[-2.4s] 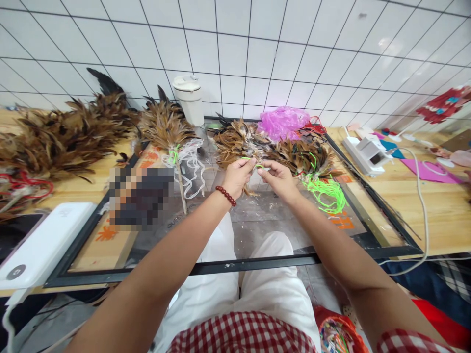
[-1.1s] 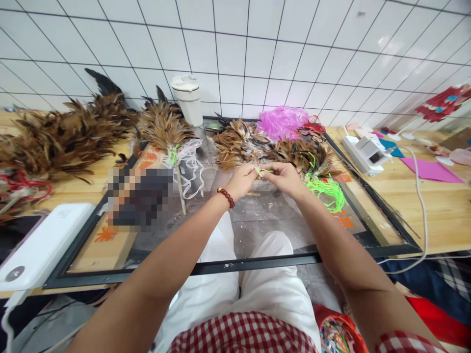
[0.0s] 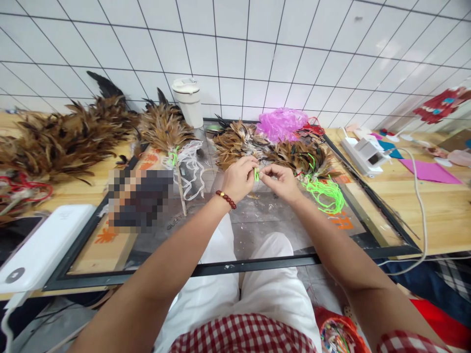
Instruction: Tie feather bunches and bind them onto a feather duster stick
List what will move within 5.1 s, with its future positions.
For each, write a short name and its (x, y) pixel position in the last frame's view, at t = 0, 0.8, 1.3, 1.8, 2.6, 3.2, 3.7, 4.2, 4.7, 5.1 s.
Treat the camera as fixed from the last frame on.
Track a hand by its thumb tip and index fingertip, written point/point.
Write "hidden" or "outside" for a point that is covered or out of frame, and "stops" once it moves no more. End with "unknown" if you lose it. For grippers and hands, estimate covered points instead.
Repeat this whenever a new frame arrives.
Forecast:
small brown feather bunch with green tie: (257, 175) (258, 189) (262, 177) (250, 184) (271, 164) (276, 157) (294, 146) (291, 157) (287, 166) (284, 166)
left hand: (252, 172)/(260, 170) (252, 169)/(260, 168) (249, 156)/(247, 161) (241, 157)/(238, 159) (244, 157)/(243, 161) (266, 170)/(262, 178) (264, 167)/(263, 171) (256, 168)/(256, 169) (249, 165)/(249, 163) (249, 165)/(249, 163)
right hand: (260, 175)/(259, 178) (261, 168)/(262, 170) (270, 160)/(271, 168) (252, 184)/(257, 188) (273, 157)/(277, 166) (270, 161)/(273, 168) (286, 147)/(286, 154) unknown

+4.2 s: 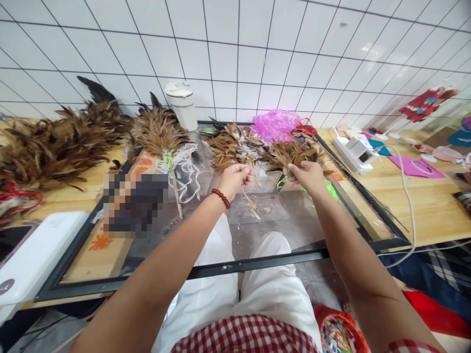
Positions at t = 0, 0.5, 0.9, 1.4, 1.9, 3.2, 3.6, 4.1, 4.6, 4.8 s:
small brown feather bunch with green tie: (283, 157) (280, 166) (278, 167) (282, 166) (286, 165) hidden hidden hidden hidden hidden
brown feather duster with black tip on a stick: (158, 132) (158, 132) (158, 132) (158, 132) (158, 132) (158, 132) (158, 132) (155, 128) (147, 122) (137, 103)
left hand: (250, 170)/(250, 171) (243, 167)/(243, 165) (243, 167)/(243, 165) (242, 167)/(244, 166) (243, 168)/(243, 165) (243, 169)/(244, 165) (245, 170)/(246, 166) (162, 145)/(161, 148) unknown

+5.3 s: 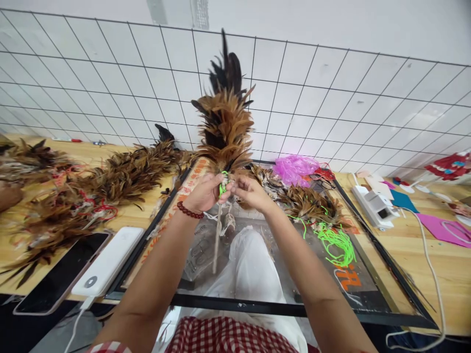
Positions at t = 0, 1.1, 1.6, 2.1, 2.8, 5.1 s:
brown feather duster with black tip on a stick: (224, 127) (257, 142) (248, 143) (254, 142) (236, 119) (275, 149)
long white string: (227, 214) (233, 216) (237, 213) (260, 212) (257, 224) (258, 224)
left hand: (228, 173)/(225, 183) (242, 181)/(244, 188) (244, 179)/(252, 183) (249, 180)/(251, 181) (235, 168)/(239, 168) (259, 185)/(253, 190)
right hand: (231, 188)/(229, 180) (274, 196)/(270, 201) (281, 194)/(276, 198) (274, 243)/(268, 246) (307, 218)/(306, 224) (281, 200)/(281, 209)

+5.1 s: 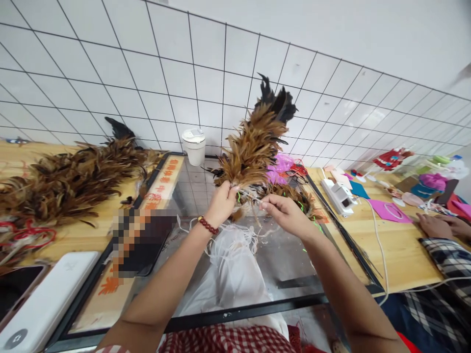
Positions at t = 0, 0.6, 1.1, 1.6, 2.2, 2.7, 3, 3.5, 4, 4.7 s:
brown feather duster with black tip on a stick: (252, 149) (290, 178) (269, 205) (275, 176) (199, 118) (212, 129) (229, 140) (234, 145) (255, 154) (260, 155)
long white string: (239, 233) (238, 233) (252, 224) (230, 235) (235, 229) (254, 236) stops
small brown feather bunch with red tie: hidden hidden hidden hidden hidden hidden (301, 203) (302, 198) (257, 191) (252, 185)
left hand: (238, 188)/(232, 194) (248, 204)/(249, 198) (234, 206)/(234, 209) (215, 195)/(208, 195) (198, 164)/(192, 175) (209, 171)/(209, 176) (222, 179)/(224, 181) (228, 181)/(229, 185) (246, 188)/(243, 196) (258, 195)/(251, 199)
right hand: (261, 204)/(261, 212) (252, 177)/(249, 178) (277, 179)/(280, 181) (309, 191)/(309, 196) (311, 236)/(311, 242) (292, 262)/(288, 257) (291, 216)/(290, 220) (298, 204)/(299, 209) (258, 199)/(259, 199) (253, 191)/(256, 191)

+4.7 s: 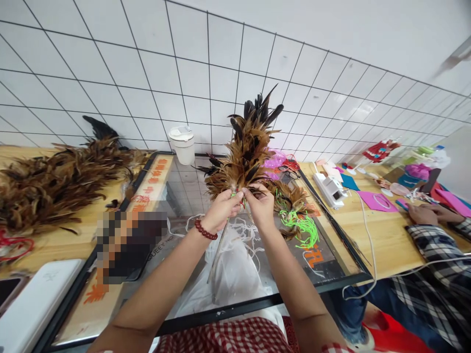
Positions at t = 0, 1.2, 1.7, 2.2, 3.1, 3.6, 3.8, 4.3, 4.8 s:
brown feather duster with black tip on a stick: (248, 152) (247, 149) (244, 145) (260, 158) (285, 181) (257, 201) (260, 193) (150, 59) (170, 83)
long white string: (243, 233) (243, 233) (243, 233) (242, 235) (253, 233) (230, 234) (234, 231) (242, 227) (247, 229)
right hand: (243, 188)/(246, 188) (244, 186)/(245, 182) (239, 192)/(236, 189) (255, 197)/(256, 206) (248, 185)/(249, 187) (287, 187)/(289, 192) unknown

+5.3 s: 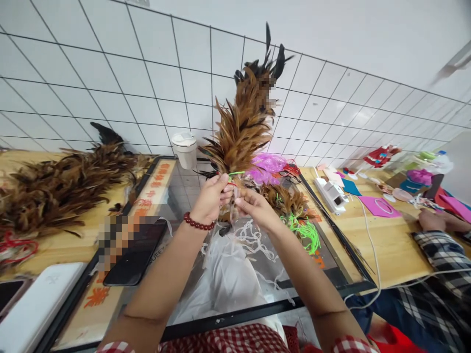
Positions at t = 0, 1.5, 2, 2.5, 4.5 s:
brown feather duster with black tip on a stick: (241, 127) (233, 136) (251, 144) (254, 145) (261, 193)
long white string: (249, 239) (249, 239) (249, 239) (249, 239) (238, 239)
small brown feather bunch: hidden (290, 200) (244, 179) (242, 175) (229, 197)
left hand: (234, 173)/(224, 184) (228, 179)/(223, 184) (235, 177)/(232, 190) unknown
right hand: (233, 200)/(233, 199) (284, 208)/(287, 214) (239, 186)/(240, 193) (245, 183)/(244, 188) (301, 186)/(301, 192)

